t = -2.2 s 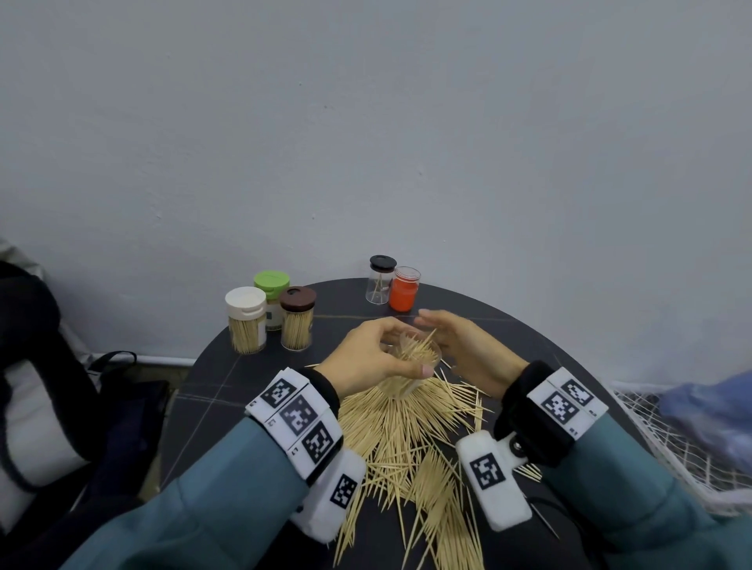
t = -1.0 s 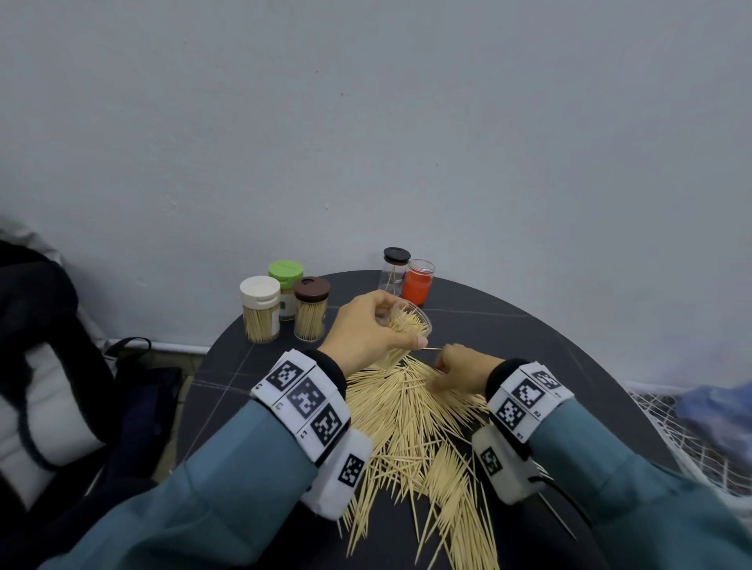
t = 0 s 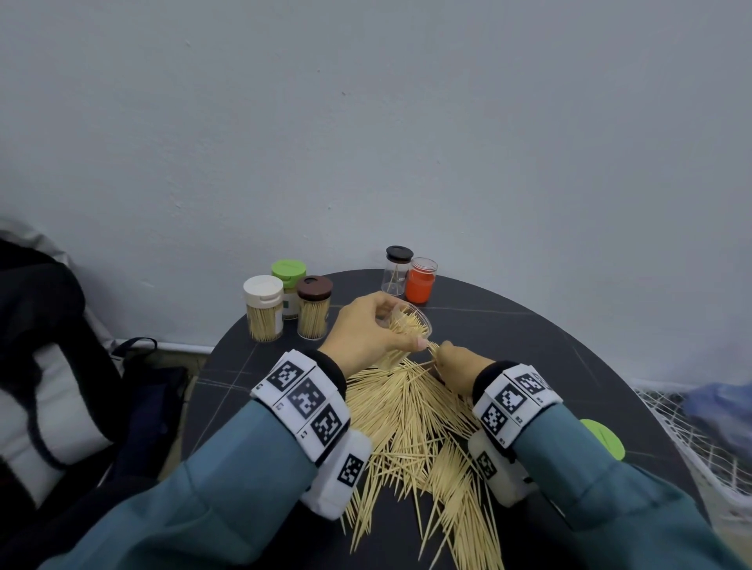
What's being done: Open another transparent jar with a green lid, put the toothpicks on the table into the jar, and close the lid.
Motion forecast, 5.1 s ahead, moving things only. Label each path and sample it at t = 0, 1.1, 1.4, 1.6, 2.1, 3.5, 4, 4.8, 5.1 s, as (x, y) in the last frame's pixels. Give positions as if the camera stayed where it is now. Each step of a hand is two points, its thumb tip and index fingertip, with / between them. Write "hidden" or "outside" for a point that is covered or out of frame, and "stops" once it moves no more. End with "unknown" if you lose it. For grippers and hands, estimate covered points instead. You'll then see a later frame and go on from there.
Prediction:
transparent open jar: (404, 328) (418, 344) (413, 334) (413, 335) (391, 314) (392, 321) (404, 338) (393, 329) (394, 330)
bunch of toothpicks: (432, 353) (455, 285) (427, 308) (426, 317) (401, 312) hidden hidden hidden hidden
left hand: (429, 339)/(407, 301) (441, 354)/(425, 316) (440, 334)/(424, 304) (440, 336)/(424, 304) (419, 338)/(403, 293) (414, 344)/(400, 296) (424, 367)/(419, 319) (411, 352)/(398, 305) (412, 354)/(399, 307)
right hand: (436, 361)/(440, 353) (465, 251)/(450, 253) (435, 278)/(416, 279) (442, 274)/(417, 287) (411, 313)/(410, 298) (410, 327)/(412, 316) (410, 341)/(409, 335) (419, 397)/(429, 376) (417, 386)/(423, 377)

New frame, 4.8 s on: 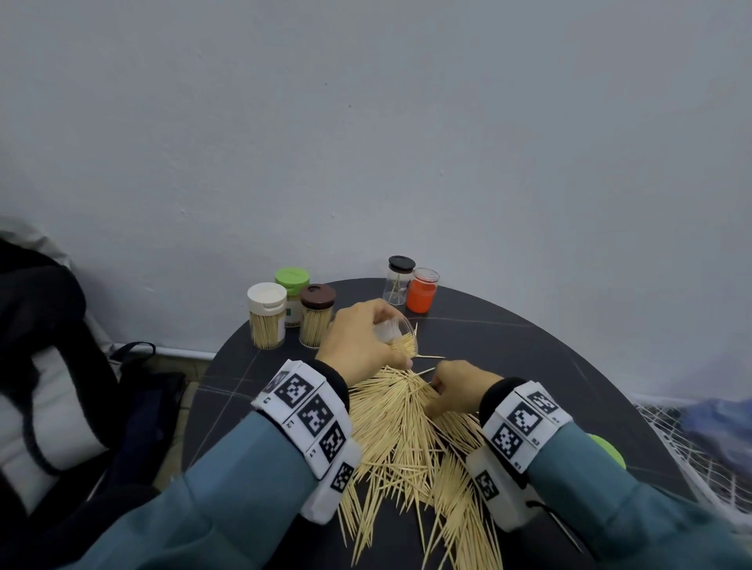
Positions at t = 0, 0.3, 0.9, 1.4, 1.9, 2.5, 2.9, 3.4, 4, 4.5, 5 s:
transparent open jar: (396, 338) (398, 340) (394, 344) (392, 343) (399, 350) (406, 356) (397, 334) (399, 339) (388, 331) (384, 326) (397, 333)
bunch of toothpicks: hidden hidden hidden (424, 362) (424, 359) (463, 284) (428, 304) (414, 334) hidden hidden hidden
left hand: (415, 362)/(402, 315) (415, 364)/(402, 317) (412, 366)/(401, 320) (415, 366)/(394, 323) (418, 365)/(395, 327) (425, 381)/(407, 333) (427, 357)/(402, 315) (422, 364)/(403, 320) (412, 358)/(392, 311) (407, 355)/(389, 307) (417, 362)/(403, 313)
right hand: (420, 407)/(430, 386) (419, 397)/(425, 387) (424, 395)/(422, 395) (435, 385)/(440, 367) (438, 378)/(435, 367) (460, 262)/(448, 269) (431, 283)/(407, 284) (430, 297)/(404, 305) (408, 319)/(400, 308) (409, 318)/(408, 316) (420, 319)/(419, 321)

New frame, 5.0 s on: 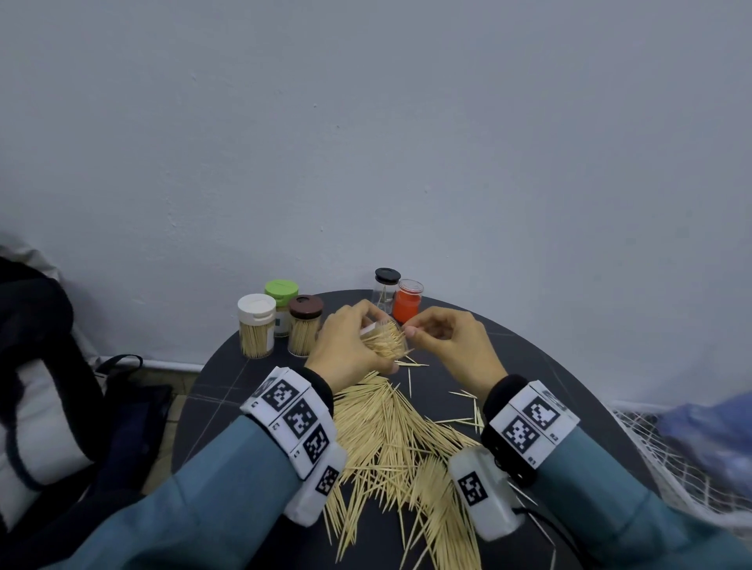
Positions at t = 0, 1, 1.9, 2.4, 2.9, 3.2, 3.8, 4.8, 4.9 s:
transparent open jar: (382, 341) (398, 356) (409, 355) (405, 345) (417, 343) (419, 347) (416, 353) (407, 355) (406, 354)
bunch of toothpicks: hidden hidden hidden hidden hidden hidden (433, 421) (459, 307) (454, 299)
left hand: (401, 368)/(387, 322) (419, 387)/(410, 341) (427, 384)/(420, 338) (424, 372)/(416, 326) (437, 368)/(428, 322) (438, 373)/(429, 327) (434, 378)/(425, 332) (432, 374)/(409, 335) (433, 374)/(409, 336)
right hand: (403, 327)/(402, 329) (550, 560)/(554, 561) (508, 474)/(502, 457) (453, 435)/(450, 390) (480, 411)/(463, 398) (439, 449)/(448, 408) (448, 426)/(446, 412) (456, 290)/(450, 295) (451, 277)/(442, 285)

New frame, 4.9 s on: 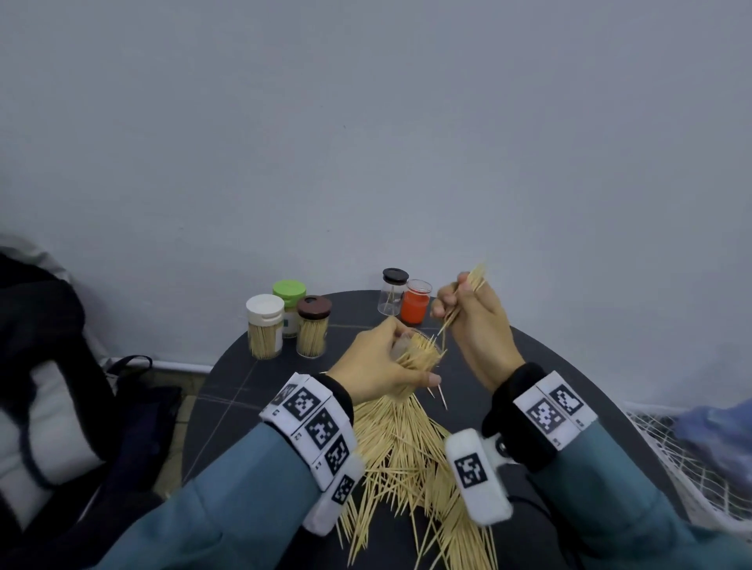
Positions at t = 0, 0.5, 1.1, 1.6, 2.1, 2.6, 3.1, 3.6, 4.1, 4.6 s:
transparent open jar: (415, 355) (411, 351) (408, 344) (400, 343) (387, 341) (346, 316) (331, 315) (335, 318) (361, 324) (378, 331)
bunch of toothpicks: (463, 299) (462, 285) (420, 334) hidden hidden hidden hidden hidden hidden hidden
bunch of toothpicks: hidden hidden hidden hidden hidden hidden hidden (390, 377) (405, 353) (420, 312)
left hand: (443, 375)/(418, 336) (437, 372)/(415, 336) (434, 363)/(414, 327) (424, 361)/(404, 327) (412, 364)/(391, 328) (371, 331)/(340, 295) (355, 331)/(324, 292) (358, 336)/(328, 297) (386, 342)/(358, 307) (401, 349)/(373, 312)
right hand: (460, 276)/(451, 284) (456, 271)/(453, 270) (431, 299)/(400, 305) (410, 320)/(398, 317) (396, 333)/(395, 327) (378, 384)/(364, 363) (366, 415)/(353, 398) (376, 387)/(370, 376) (390, 356)/(391, 353) (410, 311)/(410, 312)

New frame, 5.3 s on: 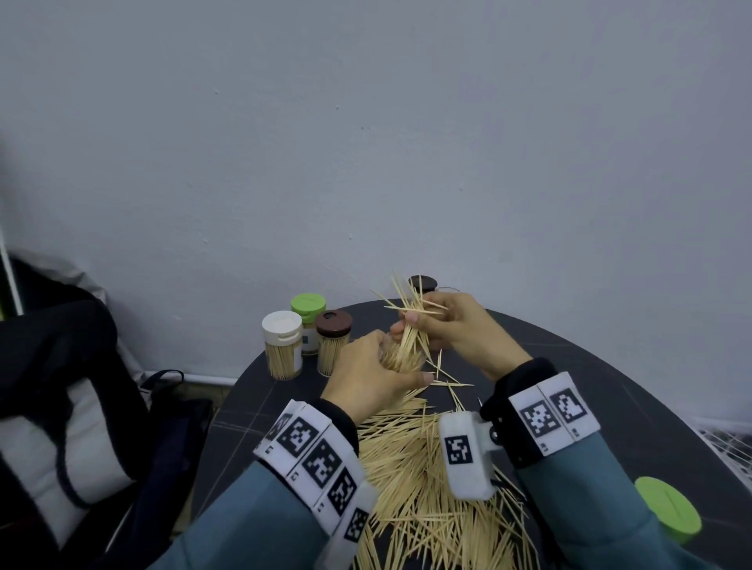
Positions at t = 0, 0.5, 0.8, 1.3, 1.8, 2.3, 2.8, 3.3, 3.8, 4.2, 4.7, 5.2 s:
bunch of toothpicks: (412, 319) (414, 339) (412, 344) (410, 346) hidden hidden hidden hidden hidden hidden hidden hidden
left hand: (437, 369)/(407, 351) (436, 371)/(413, 339) (439, 369)/(421, 342) (437, 371)/(412, 347) (437, 385)/(411, 358) (437, 375)/(410, 355) (428, 356)/(402, 343) (423, 367)/(396, 343) (415, 378)/(391, 344) (419, 389)/(394, 362) (420, 388)/(397, 356) (420, 373)/(392, 345)
right hand: (405, 312)/(400, 315) (405, 323)/(393, 324) (412, 319)/(400, 335) (429, 328)/(422, 291) (403, 357)/(384, 324) (409, 327)/(407, 311) (418, 321)/(419, 308) (411, 331)/(405, 327) (406, 358)/(407, 351) (400, 361)/(400, 355) (402, 350)/(398, 343) (431, 317)/(420, 314)

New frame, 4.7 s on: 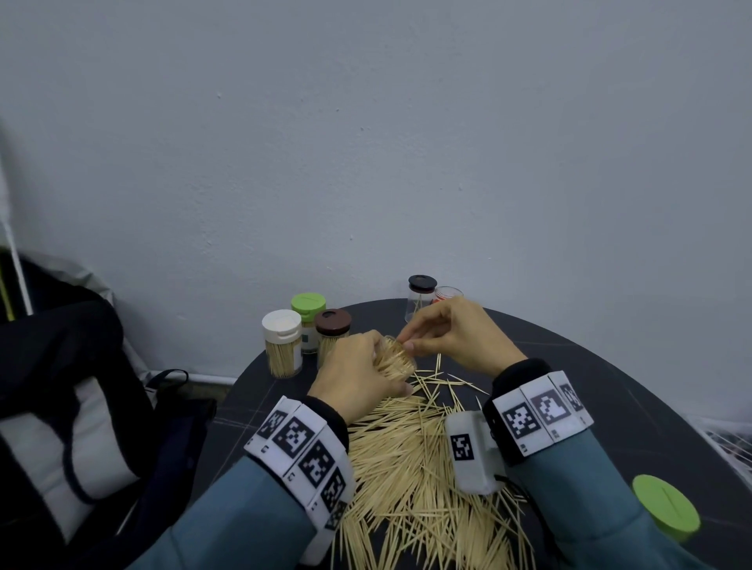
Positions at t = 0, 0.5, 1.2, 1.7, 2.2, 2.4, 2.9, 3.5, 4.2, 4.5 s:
transparent open jar: (394, 361) (389, 351) (368, 327) (346, 324) (331, 334) (330, 337) (348, 348) (386, 358) (380, 337) (382, 340)
bunch of toothpicks: hidden hidden hidden hidden hidden (390, 408) (410, 356) (436, 278) (390, 319) (390, 325)
left hand: (417, 386)/(395, 354) (418, 370)/(391, 343) (396, 347)/(371, 323) (371, 342)/(338, 315) (354, 355)/(329, 329) (354, 359)/(329, 325) (373, 369)/(349, 333) (406, 372)/(378, 348) (404, 344)/(384, 320) (406, 343)/(385, 321)
right hand: (400, 348)/(396, 341) (429, 315)/(418, 312) (422, 367)/(412, 346) (389, 411)/(374, 375) (388, 407)/(385, 398) (396, 400)/(394, 397) (413, 360)/(407, 380) (435, 257)/(428, 257) (386, 287)/(374, 302) (385, 299)/(367, 319)

